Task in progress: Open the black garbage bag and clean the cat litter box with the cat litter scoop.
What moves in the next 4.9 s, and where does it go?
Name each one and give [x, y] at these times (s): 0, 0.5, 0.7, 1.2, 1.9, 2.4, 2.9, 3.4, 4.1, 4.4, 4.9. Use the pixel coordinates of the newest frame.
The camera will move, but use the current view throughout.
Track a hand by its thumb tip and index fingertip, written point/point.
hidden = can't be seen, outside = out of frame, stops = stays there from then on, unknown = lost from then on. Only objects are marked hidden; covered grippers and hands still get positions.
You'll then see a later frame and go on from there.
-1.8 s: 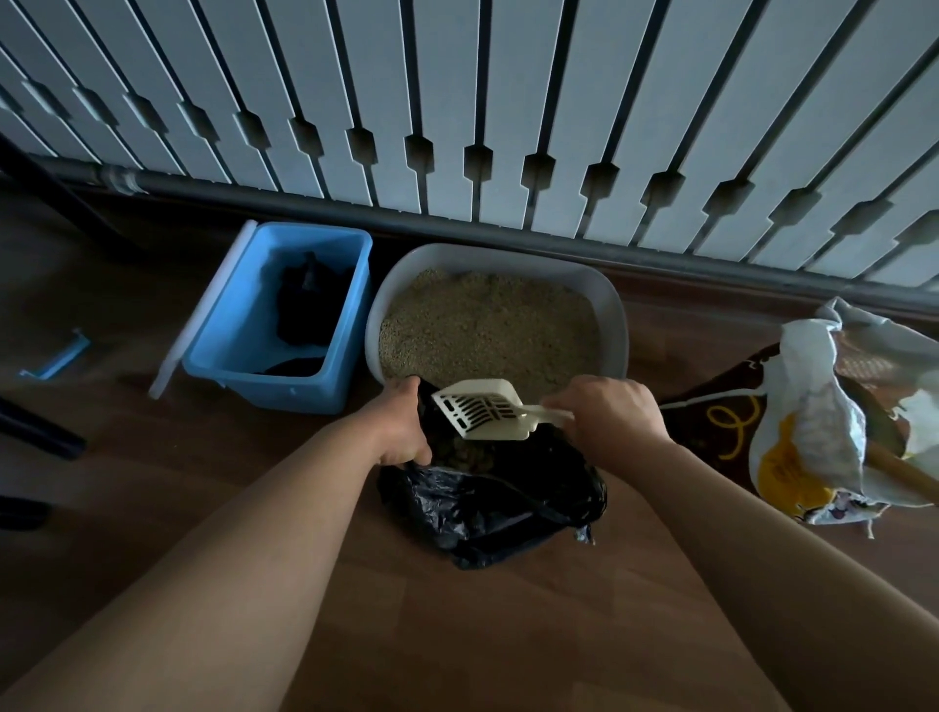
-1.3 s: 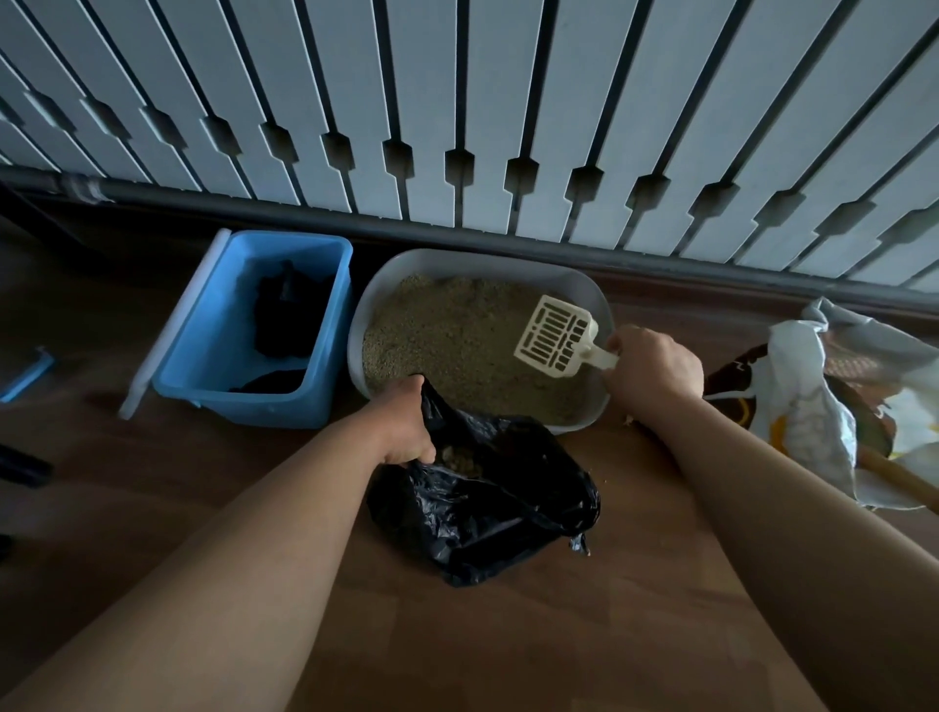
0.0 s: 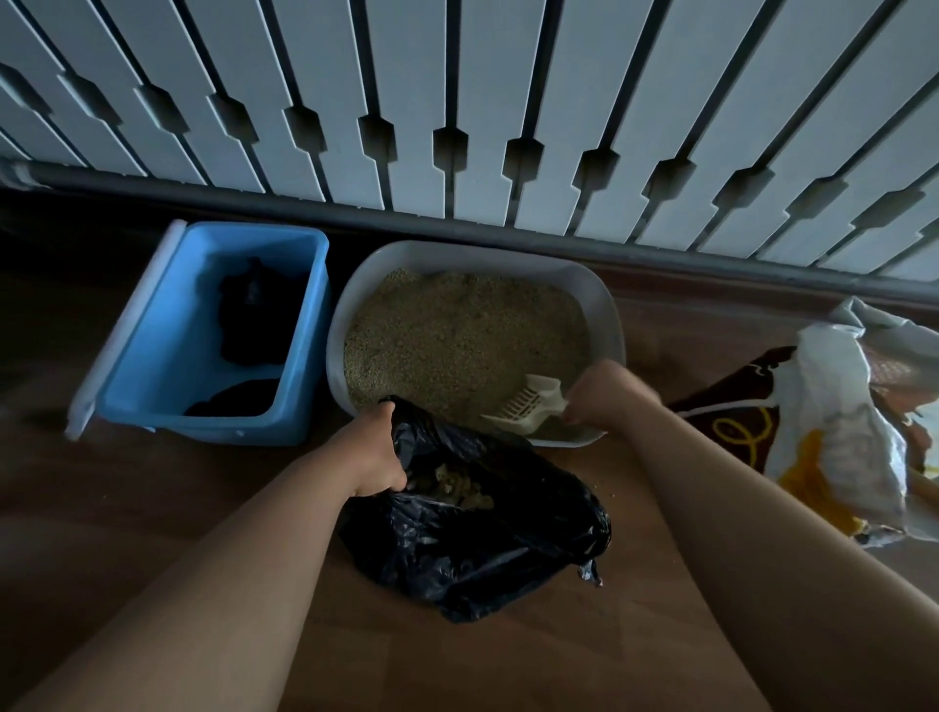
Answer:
cream slotted litter scoop: [534, 405] [485, 366] [469, 356] [475, 349] [518, 355] [549, 376] [501, 335] [495, 324] [514, 339] [525, 316] [552, 316]
black plastic garbage bag: [477, 517] [456, 519] [451, 517] [457, 512] [466, 512] [470, 513] [458, 509] [462, 507] [467, 515] stops
left hand: [396, 482]/[389, 396] [379, 455]/[381, 393] [383, 449]/[387, 392] [376, 443]/[382, 383] [380, 433]/[391, 378] [390, 432]/[402, 372] [377, 436]/[392, 380] [380, 433]/[396, 378] [386, 432]/[402, 377] stops
right hand: [565, 418]/[575, 416] [503, 376]/[496, 382] [478, 368]/[471, 366] [488, 372]/[490, 357] [555, 393]/[544, 375] [584, 386]/[585, 393] [510, 346]/[507, 350] [509, 353]/[516, 338] [557, 358]/[543, 345] [575, 327]/[554, 320] [573, 343]/[575, 332]

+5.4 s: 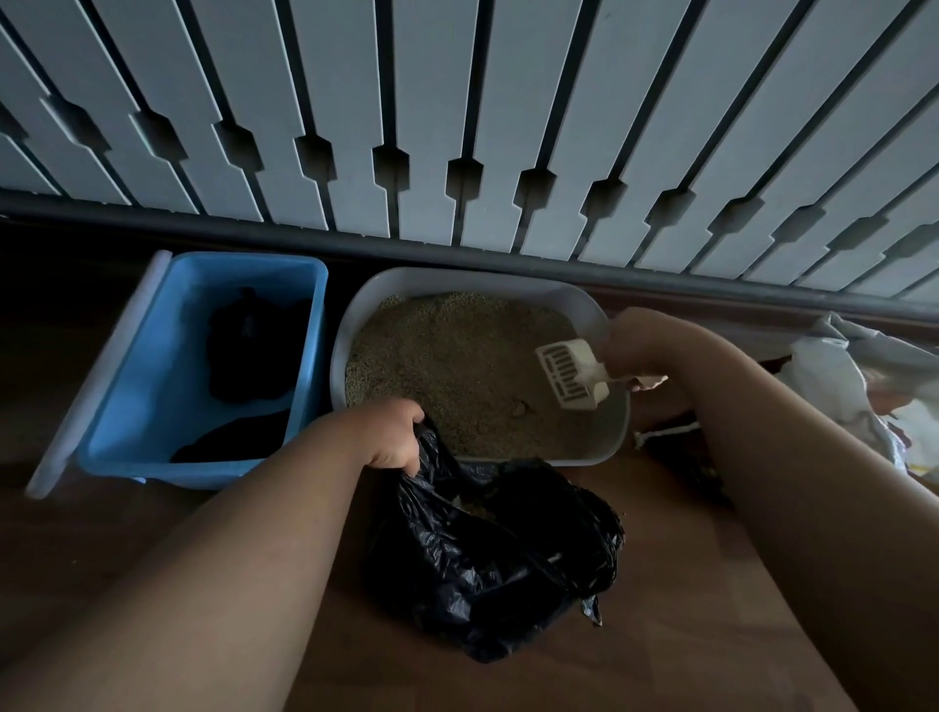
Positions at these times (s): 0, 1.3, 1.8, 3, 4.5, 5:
cream slotted litter scoop: [582, 376] [554, 394] [546, 403] [488, 515] [427, 331] [473, 395]
black plastic garbage bag: [496, 548] [500, 545] [500, 547] [501, 576] [471, 551] [482, 550]
left hand: [414, 468]/[423, 407] [418, 480]/[425, 417] [412, 496]/[419, 426] [416, 535]/[402, 425] [376, 506]/[375, 426] [376, 503]/[386, 461]
right hand: [619, 372]/[620, 380] [592, 415]/[597, 419] [585, 426]/[593, 430] [537, 488]/[522, 477] [478, 350]/[457, 337] [536, 388]/[508, 387]

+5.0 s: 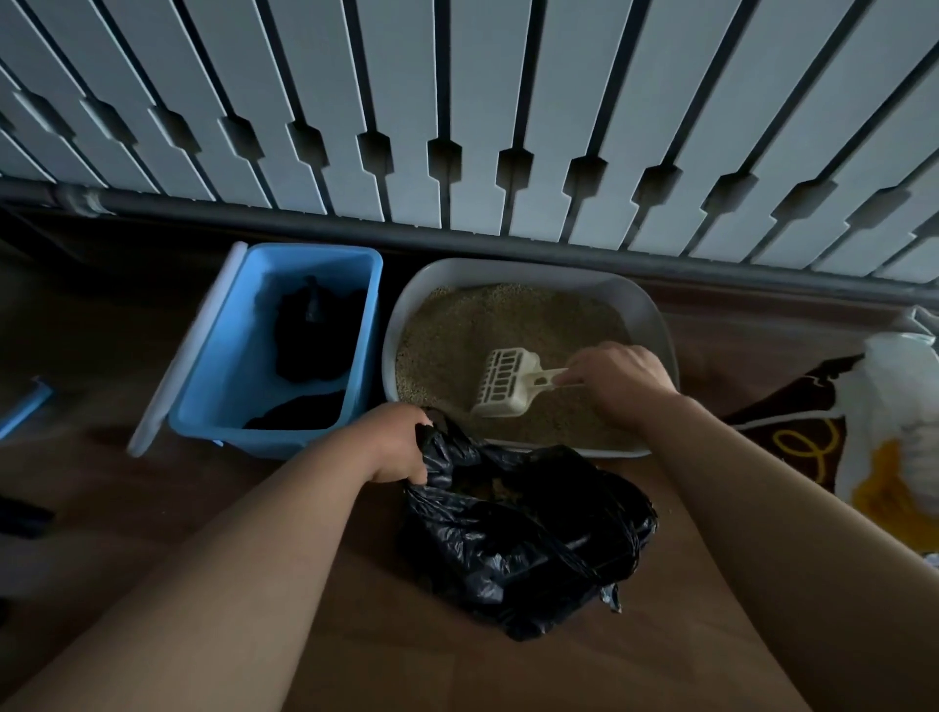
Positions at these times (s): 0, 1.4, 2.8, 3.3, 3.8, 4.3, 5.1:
cream slotted litter scoop: [516, 382] [544, 336] [610, 394] [601, 390] [556, 413] [520, 476] [547, 397]
black plastic garbage bag: [521, 531] [530, 527] [535, 530] [533, 534] [529, 537] [531, 549] [520, 535]
left hand: [421, 478]/[432, 441] [446, 431]/[448, 385] [469, 443]/[473, 392] [475, 468]/[473, 406] [456, 502]/[447, 413] [455, 517]/[450, 439] [414, 472]/[425, 409]
right hand: [581, 377]/[552, 375] [600, 350]/[569, 348] [669, 408]/[667, 432] [668, 406]/[662, 416] [642, 418]/[632, 424] [584, 456]/[558, 446] [622, 430]/[663, 458]

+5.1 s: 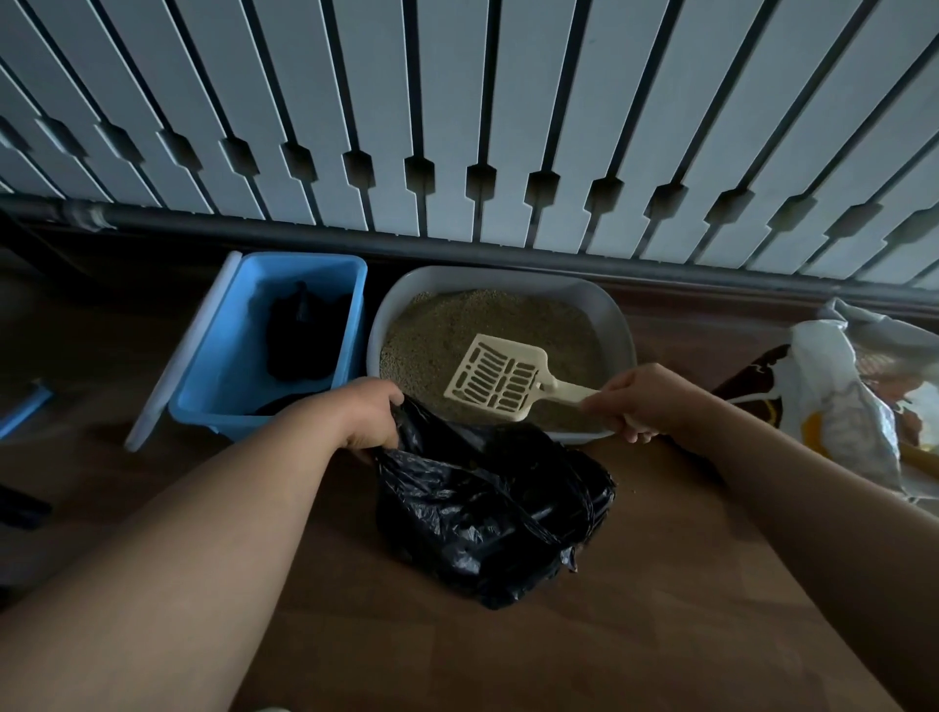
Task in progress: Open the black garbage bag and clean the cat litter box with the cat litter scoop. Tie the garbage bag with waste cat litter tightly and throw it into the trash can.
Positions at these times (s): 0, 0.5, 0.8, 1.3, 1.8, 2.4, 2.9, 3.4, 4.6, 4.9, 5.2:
cream slotted litter scoop: [512, 379] [450, 351] [313, 312] [297, 351] stops
black plastic garbage bag: [491, 506] [494, 504] [459, 506] [432, 513] [470, 505] [486, 504] [493, 481] [498, 481] [490, 484] [499, 488] [495, 491]
left hand: [394, 449]/[405, 397] [386, 419]/[388, 422] [348, 445]/[349, 448] [335, 452]/[337, 449] [394, 428]/[397, 425] [405, 405]/[417, 399] [412, 367]/[421, 352] [438, 299]/[469, 265] [525, 372]/[520, 355] [524, 359]/[543, 339] [537, 354]/[557, 341]
right hand: [578, 405]/[613, 427] [498, 391]/[517, 416] [378, 347]/[375, 359] [335, 344]/[330, 351] [498, 470]/[541, 456] [564, 380]/[571, 402] [567, 264]/[560, 291] [517, 315]/[515, 316] [552, 348]/[533, 335] [570, 366]/[540, 350] [563, 357]/[540, 336]

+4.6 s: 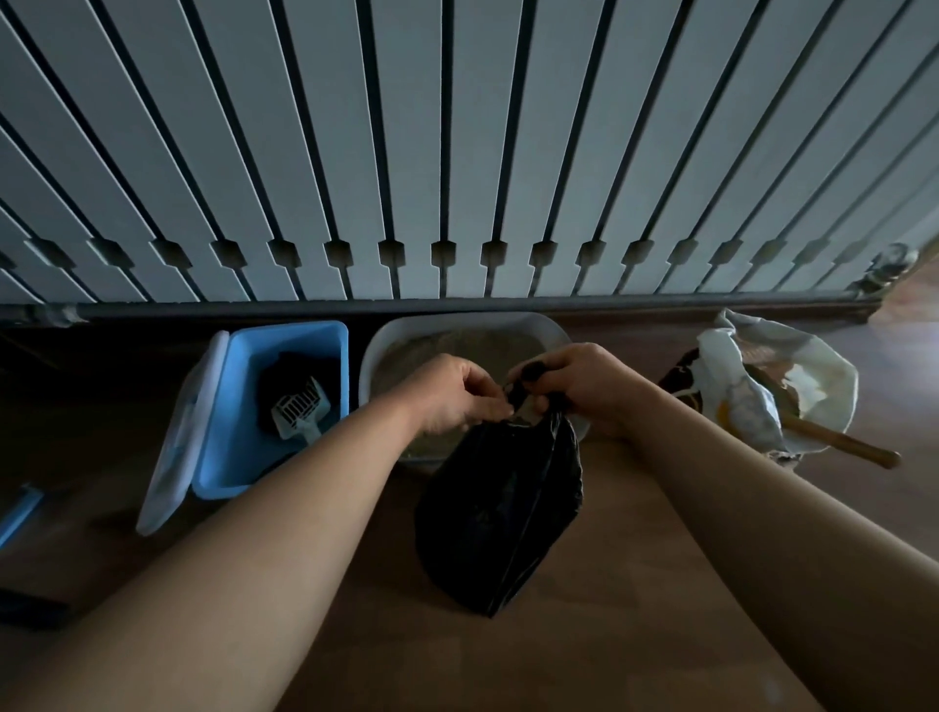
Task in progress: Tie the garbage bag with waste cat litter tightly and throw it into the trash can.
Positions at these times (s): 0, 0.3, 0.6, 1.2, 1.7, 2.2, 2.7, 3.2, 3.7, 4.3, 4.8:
black plastic garbage bag: [499, 502] [505, 504] [503, 506] [491, 505] [484, 530] [484, 540] [483, 543] [489, 527] [508, 480] [554, 305] outside
left hand: [512, 412]/[506, 399] [508, 400]/[517, 380] [517, 395]/[529, 382] [457, 410]/[460, 418] [434, 412]/[448, 412] [475, 523]/[472, 451] [474, 504]/[477, 487] [474, 468]/[481, 470] [491, 400]/[491, 407] [535, 235]/[533, 241] outside
right hand: [528, 389]/[511, 380] [543, 401]/[519, 392] [536, 394]/[518, 382] [564, 394]/[548, 389] [559, 450]/[541, 449] [533, 515]/[518, 483] [520, 493]/[514, 494] [530, 473]/[519, 470] [558, 401]/[541, 404] [597, 253]/[584, 253] outside

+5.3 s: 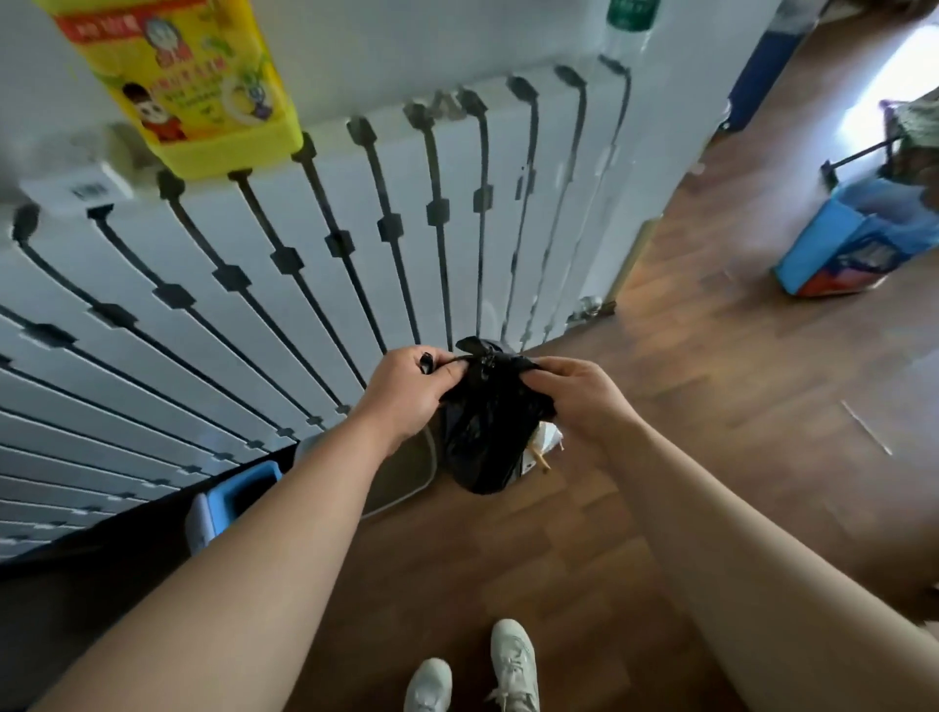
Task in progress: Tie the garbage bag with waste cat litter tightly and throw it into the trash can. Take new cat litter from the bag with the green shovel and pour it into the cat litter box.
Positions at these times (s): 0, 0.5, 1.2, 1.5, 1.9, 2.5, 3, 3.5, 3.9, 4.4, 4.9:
black plastic garbage bag: [489, 417] [673, 507] outside outside outside outside outside outside hidden hidden hidden
left hand: [464, 364]/[473, 371] [677, 438]/[686, 449] outside outside outside outside outside outside outside [925, 631]/outside [664, 532]/[681, 533]
right hand: [519, 378]/[506, 378] [745, 482]/[733, 467] outside outside outside outside outside outside outside outside [740, 538]/[728, 531]

